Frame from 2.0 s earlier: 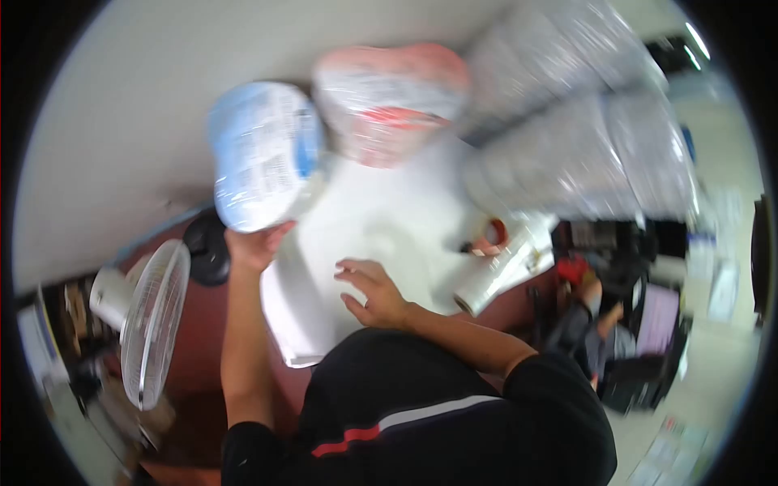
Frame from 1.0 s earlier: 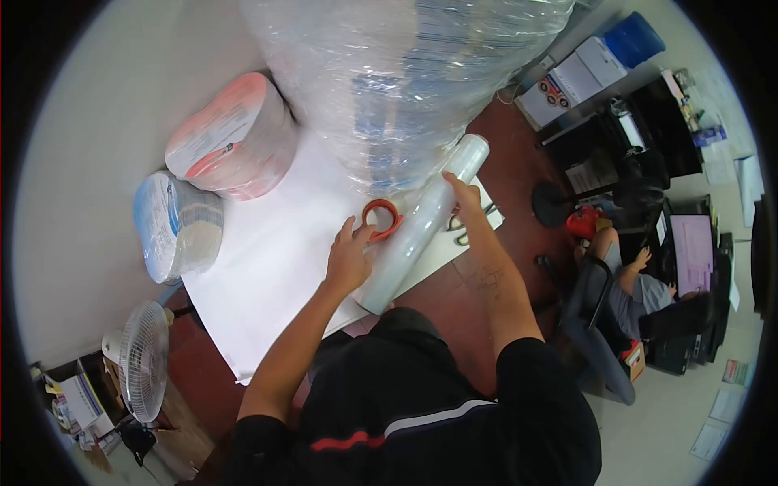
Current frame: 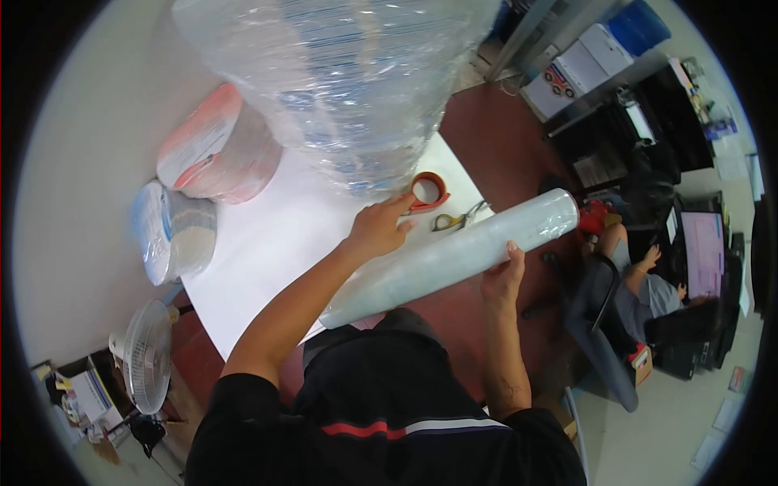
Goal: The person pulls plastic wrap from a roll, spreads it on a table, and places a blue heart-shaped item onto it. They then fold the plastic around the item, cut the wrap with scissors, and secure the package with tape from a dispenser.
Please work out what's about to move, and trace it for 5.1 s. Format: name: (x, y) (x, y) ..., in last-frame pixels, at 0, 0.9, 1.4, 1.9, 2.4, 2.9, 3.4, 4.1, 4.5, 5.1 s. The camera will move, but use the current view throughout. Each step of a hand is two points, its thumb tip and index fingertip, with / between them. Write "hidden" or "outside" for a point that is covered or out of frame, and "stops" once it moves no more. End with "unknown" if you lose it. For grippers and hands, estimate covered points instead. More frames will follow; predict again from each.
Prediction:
roll of clear plastic wrap: (450, 259) (279, 309) (269, 316) (260, 307) (258, 311) (255, 309) (228, 296) (279, 305) (279, 320) (272, 278)
sheet of clear plastic wrap: hidden hidden hidden hidden (277, 302) (270, 312) (240, 320) (307, 352) (297, 351) (301, 317)
left hand: (411, 232)/(413, 206) (242, 353)/(235, 323) (231, 335)/(228, 331) (234, 325)/(229, 316) (248, 321)/(243, 320) (236, 341)/(229, 338) (197, 361)/(194, 363) (272, 416)/(272, 402) (219, 371)/(208, 367) (220, 321)/(207, 310)
right hand: (509, 246)/(504, 230) (285, 296)/(299, 297) (284, 280)/(282, 272) (274, 301)/(272, 299) (284, 299)/(285, 298) (293, 297)/(293, 296) (286, 305)/(288, 304) (375, 365)/(371, 362) (361, 291)/(365, 274) (344, 225)/(357, 203)

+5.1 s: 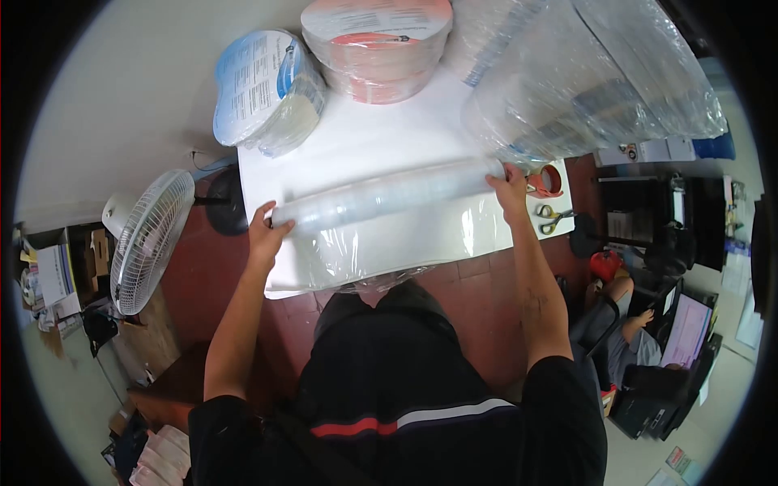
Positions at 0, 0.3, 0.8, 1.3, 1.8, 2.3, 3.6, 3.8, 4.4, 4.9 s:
roll of clear plastic wrap: (388, 193) (378, 179) (378, 179) (378, 179) (378, 179) (378, 179) (378, 179) (378, 179) (381, 220) (384, 234)
sheet of clear plastic wrap: (395, 247) (393, 239) (399, 242) (406, 241) (398, 262) (407, 371) (383, 223) (387, 232) (392, 267) (394, 276)
left hand: (292, 220)/(273, 202) (294, 216)/(260, 215) (324, 264)/(315, 274) (259, 237)/(256, 263) (100, 298)/(116, 285) (293, 429)/(287, 432) (310, 284)/(303, 288) (316, 300)/(306, 303) (322, 316)/(317, 316) (328, 315)/(323, 315)
right hand: (486, 175)/(498, 162) (487, 198)/(514, 188) (482, 257)/(481, 264) (543, 177)/(539, 200) (706, 194)/(687, 223) (558, 380)/(559, 381) (465, 231)/(471, 229) (480, 242)/(484, 245) (479, 282)/(482, 282) (473, 276)/(474, 275)

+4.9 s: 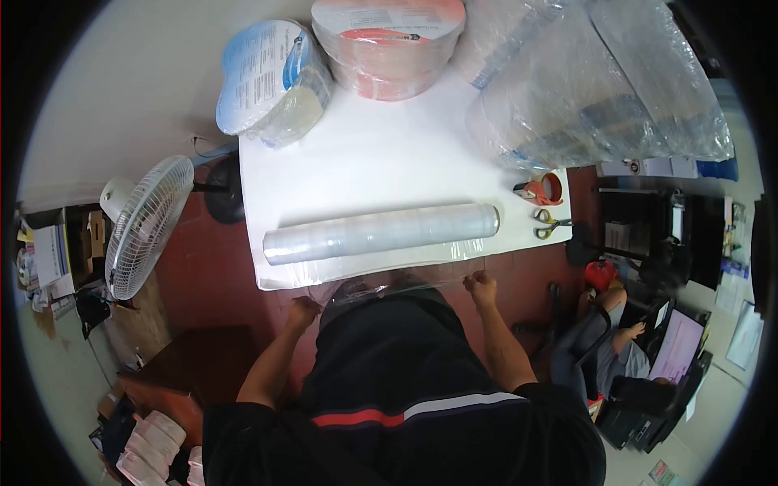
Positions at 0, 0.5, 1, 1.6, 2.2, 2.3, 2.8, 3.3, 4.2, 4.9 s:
roll of clear plastic wrap: (382, 231) (380, 227) (370, 192) (374, 157) (372, 159) (372, 163) (372, 163) (372, 201) (373, 206) (367, 149)
sheet of clear plastic wrap: (389, 273) (378, 224) (378, 224) (378, 224) (378, 224) (378, 224) (379, 229) (385, 258) (368, 225) (368, 225)
left hand: (321, 309)/(316, 309) (294, 301)/(284, 294) (302, 219)/(281, 180) (303, 169)/(278, 146) (284, 190)/(267, 195) (289, 217)/(272, 219) (286, 267)/(287, 273) (302, 308)/(300, 313) (330, 250)/(303, 212) (344, 170)/(315, 138)
right hand: (467, 278)/(469, 277) (483, 267)/(489, 257) (445, 190)/(457, 148) (429, 155)/(439, 128) (475, 166)/(489, 171) (467, 192)/(481, 194) (484, 243)/(480, 244) (482, 270)/(479, 272) (434, 232)/(441, 190) (411, 163)/(416, 124)

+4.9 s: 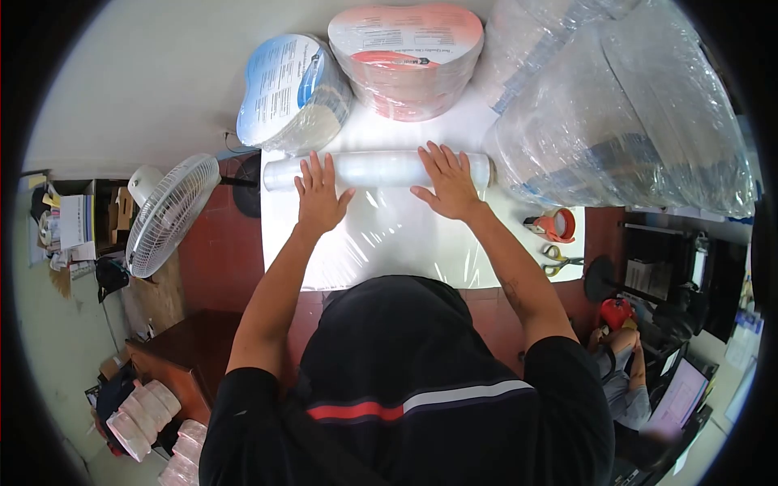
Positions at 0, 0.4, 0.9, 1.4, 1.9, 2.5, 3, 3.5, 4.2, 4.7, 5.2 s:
blue heart-shaped package: (293, 95) (293, 95) (293, 95) (293, 95) (290, 91) (298, 93) (261, 98) (211, 104) (399, 258) (391, 256) (379, 260)
roll of clear plastic wrap: (378, 169) (378, 168) (376, 170) (371, 161) (362, 164) stops
left hand: (351, 189)/(326, 156) (332, 189)/(320, 157) (292, 173)/(262, 172) (280, 181)/(261, 172) (229, 97)/(259, 96) (244, 92)/(268, 87) (210, 107)/(238, 92) (147, 134)/(178, 107) (318, 272)/(317, 227) (333, 274)/(326, 231) (329, 271)/(336, 235)
right hand: (416, 189)/(424, 150) (416, 176)/(407, 151) (439, 182)/(449, 152) (434, 155)/(430, 138) (340, 85)/(340, 103) (348, 75)/(350, 78) (311, 68)/(319, 82) (274, 56)/(261, 65) (428, 269)/(411, 270) (419, 233)/(404, 228) (435, 261)/(422, 252)

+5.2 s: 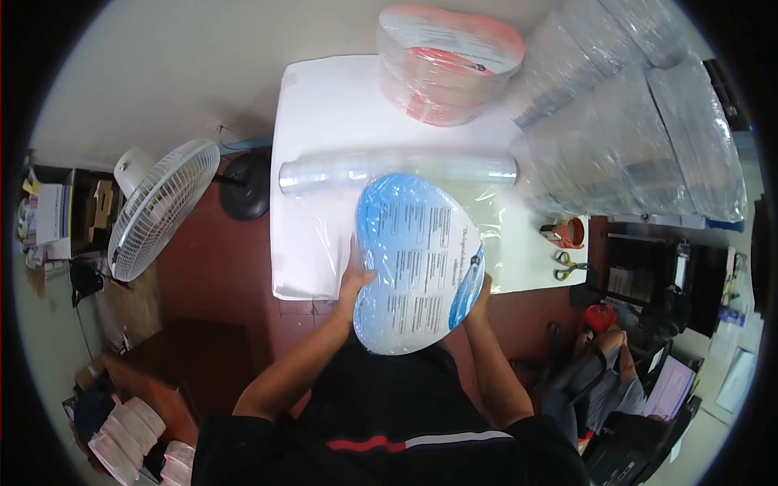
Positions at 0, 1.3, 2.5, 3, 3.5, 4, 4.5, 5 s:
sheet of clear plastic wrap: (340, 237) (340, 237) (400, 394) (398, 424) (405, 423) (436, 432) (431, 432) (413, 464)
left hand: (373, 275)/(368, 236) (274, 195)/(270, 189) (335, 399)/(340, 394) (320, 414)/(323, 418) (368, 451)/(369, 430) (419, 442)/(418, 416) (359, 471)/(359, 470) outside
right hand: (470, 265)/(457, 256) (510, 188)/(517, 201) (447, 439)/(447, 438) (457, 475)/(454, 472) outside outside (503, 485)/(501, 483) outside/(486, 485)

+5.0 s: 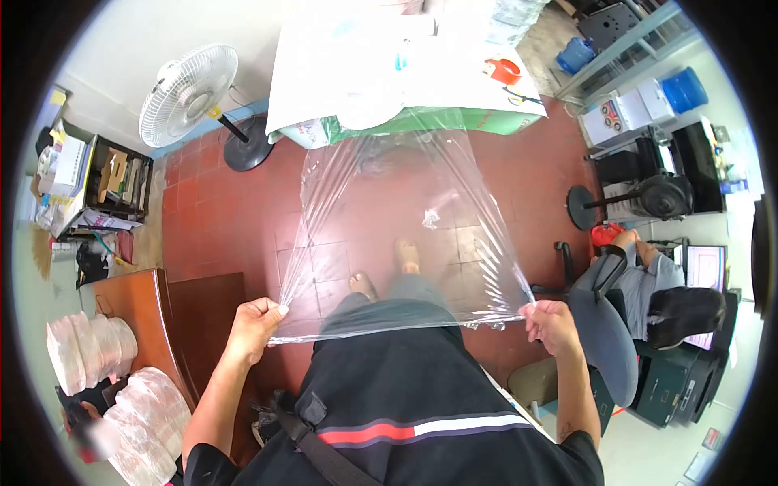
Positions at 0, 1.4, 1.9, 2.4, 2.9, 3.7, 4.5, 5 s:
blue heart-shaped package: (368, 67) (368, 67) (368, 67) (368, 67) (368, 67) (368, 67) (368, 67) (364, 23)
sheet of clear plastic wrap: (395, 231) (342, 220) (340, 228) (349, 225) (378, 231) outside (364, 78) (367, 47)
left hand: (286, 307)/(280, 317) (280, 326)/(288, 338) (277, 324)/(285, 335) (265, 318)/(271, 333) (234, 294)/(236, 309) outside (297, 62)/(292, 69) (354, 19)/(355, 23)
right hand: (530, 307)/(525, 310) (387, 242)/(375, 215) (384, 265)/(371, 256) (400, 281)/(397, 284) (550, 290)/(555, 258) outside (419, 60)/(428, 64) (360, 20)/(357, 28)

